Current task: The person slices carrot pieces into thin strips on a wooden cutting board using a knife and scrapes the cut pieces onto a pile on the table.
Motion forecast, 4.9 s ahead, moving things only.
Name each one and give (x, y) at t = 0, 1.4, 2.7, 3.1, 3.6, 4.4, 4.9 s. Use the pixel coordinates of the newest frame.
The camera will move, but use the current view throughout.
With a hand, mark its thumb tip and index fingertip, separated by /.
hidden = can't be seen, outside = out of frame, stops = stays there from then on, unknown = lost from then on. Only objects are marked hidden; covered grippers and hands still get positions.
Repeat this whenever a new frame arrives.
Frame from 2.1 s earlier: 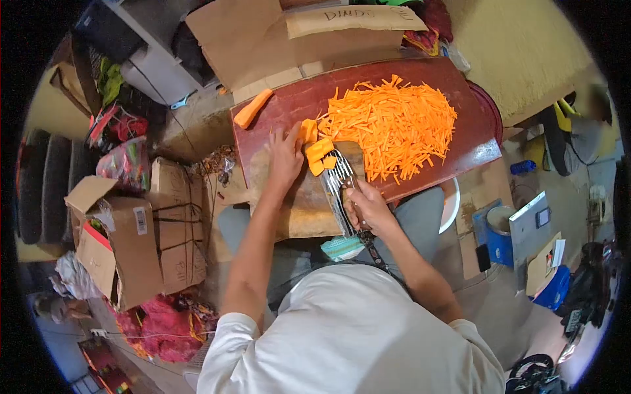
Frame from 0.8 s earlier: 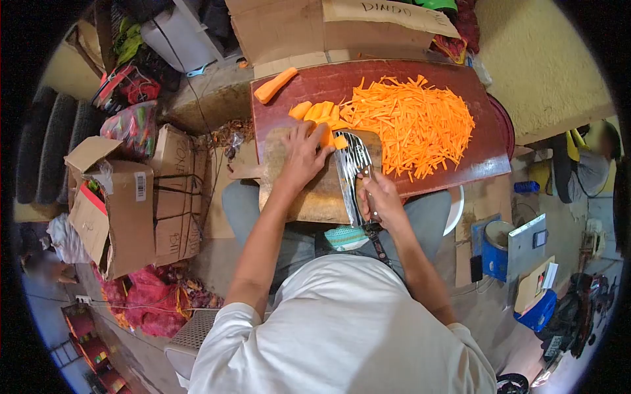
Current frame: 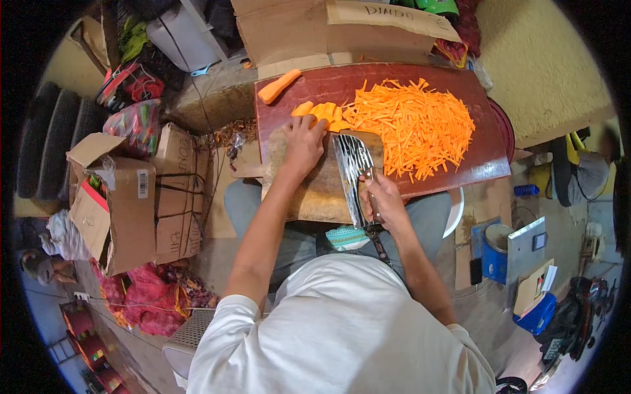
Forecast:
cleaver knife with patterned blade: (356, 175) (360, 188) (347, 193) (341, 186) (336, 183) (327, 175) (328, 173)
long carrot slice: hidden (331, 177) (330, 171) (329, 173) (328, 173) (323, 162) (323, 162)
left hand: (324, 133)/(325, 122) (334, 195)/(334, 182) (329, 202)/(334, 181) stops
right hand: (366, 179)/(359, 178) (367, 203)/(362, 196) (352, 212)/(356, 202) (350, 207)/(351, 196) (346, 203)/(348, 196) (333, 192)/(336, 183) (336, 188)/(336, 181)

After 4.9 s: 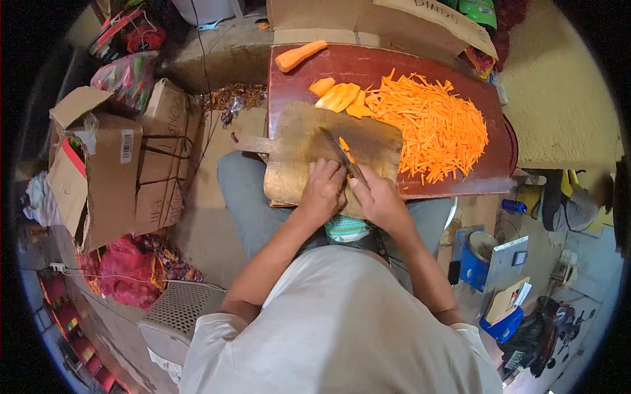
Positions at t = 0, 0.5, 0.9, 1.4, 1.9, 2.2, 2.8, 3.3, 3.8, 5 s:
cleaver knife with patterned blade: (348, 164) (355, 181) (411, 136) (390, 161) (391, 166) (376, 191) (357, 171) (350, 173) (346, 170) (346, 176)
small carrot slice: hidden hidden hidden (334, 100) (344, 142) (350, 170) stops
left hand: (340, 189)/(346, 173) (337, 172)/(337, 169) (346, 174)/(347, 169) (338, 104)/(337, 86) (347, 170)/(358, 159) (348, 189)/(350, 177) (345, 186)/(353, 173) (341, 190)/(351, 175) (335, 189)/(343, 176) (334, 191)/(340, 176)
right hand: (356, 183)/(355, 173) (370, 200)/(366, 193) (416, 156)/(413, 150) (397, 182)/(394, 178) (396, 187)/(395, 184) (382, 209)/(381, 200) (363, 198)/(368, 190) (358, 198)/(364, 192) (354, 199)/(356, 177) (353, 199)/(354, 181)

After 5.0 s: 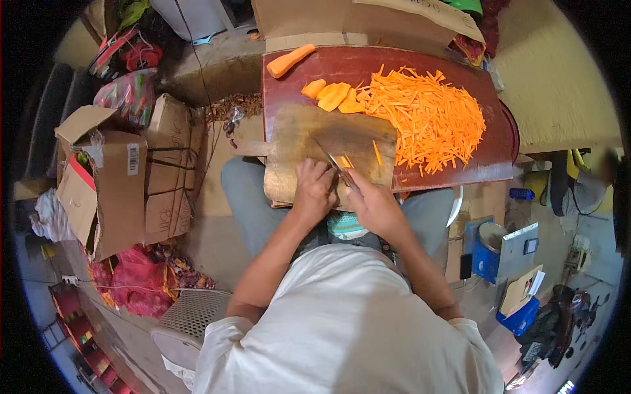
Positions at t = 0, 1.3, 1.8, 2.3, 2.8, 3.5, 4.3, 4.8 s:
cleaver knife with patterned blade: (340, 170) (415, 149) (383, 170) (385, 179) (383, 182) (384, 185) (384, 182) (396, 188)
small carrot piece: hidden hidden hidden hidden (332, 129) (332, 139) (333, 150) (330, 148)
left hand: (331, 187)/(336, 172) (400, 116)/(399, 97) (361, 114)/(358, 103) (352, 106)/(355, 102) (326, 130)/(333, 118) (383, 122)/(385, 116) (357, 116)/(357, 108) (332, 156)/(333, 144)
right hand: (349, 192)/(349, 175) (419, 176)/(425, 163) (388, 198)/(396, 184) (380, 210)/(388, 190) (379, 215)/(387, 193) (382, 216)/(388, 192) (382, 217)/(388, 194) (394, 194)/(396, 175)

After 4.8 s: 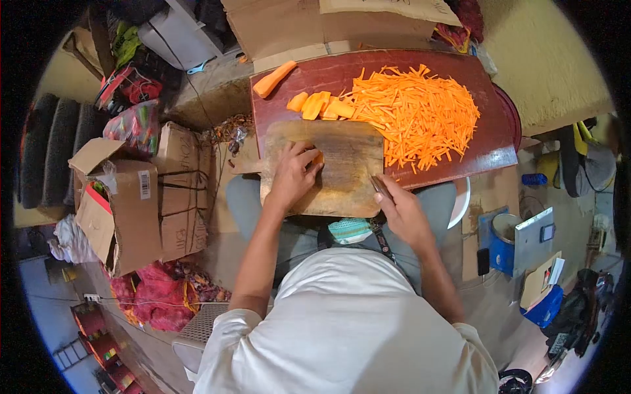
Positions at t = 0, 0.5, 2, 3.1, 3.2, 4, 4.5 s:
cleaver knife with patterned blade: (381, 189) (347, 179) (324, 177) (329, 186) (336, 183) (357, 115) (363, 135)
small carrot piece: (317, 158) (327, 175) (329, 175) (330, 174) hidden hidden hidden
left hand: (319, 165)/(319, 154) (329, 187)/(333, 175) (322, 193)/(325, 178) (319, 190)/(319, 180) (320, 187)/(319, 180) (323, 183)/(321, 179) (324, 182)/(322, 179)
right hand: (378, 195)/(379, 176) (359, 199)/(359, 182) (337, 200)/(336, 187) (346, 204)/(342, 194) (356, 200)/(354, 197) (368, 121)/(376, 121) (380, 146)/(384, 146)

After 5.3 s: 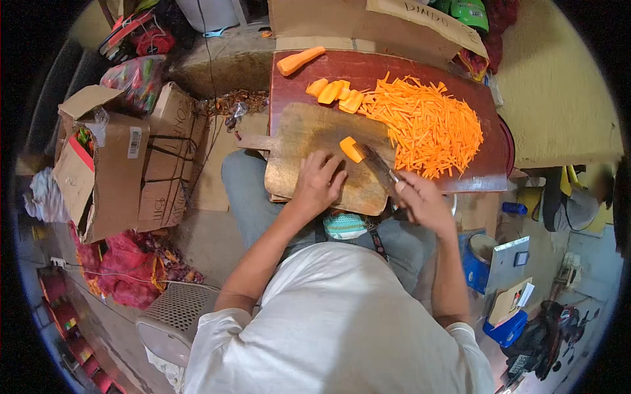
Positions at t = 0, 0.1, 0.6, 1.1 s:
cleaver knife with patterned blade: (385, 168) (375, 185) (376, 181) (361, 174)
right hand: (399, 186)/(395, 192) (389, 199)/(382, 200) (388, 204)/(384, 192) (369, 202)/(369, 183)

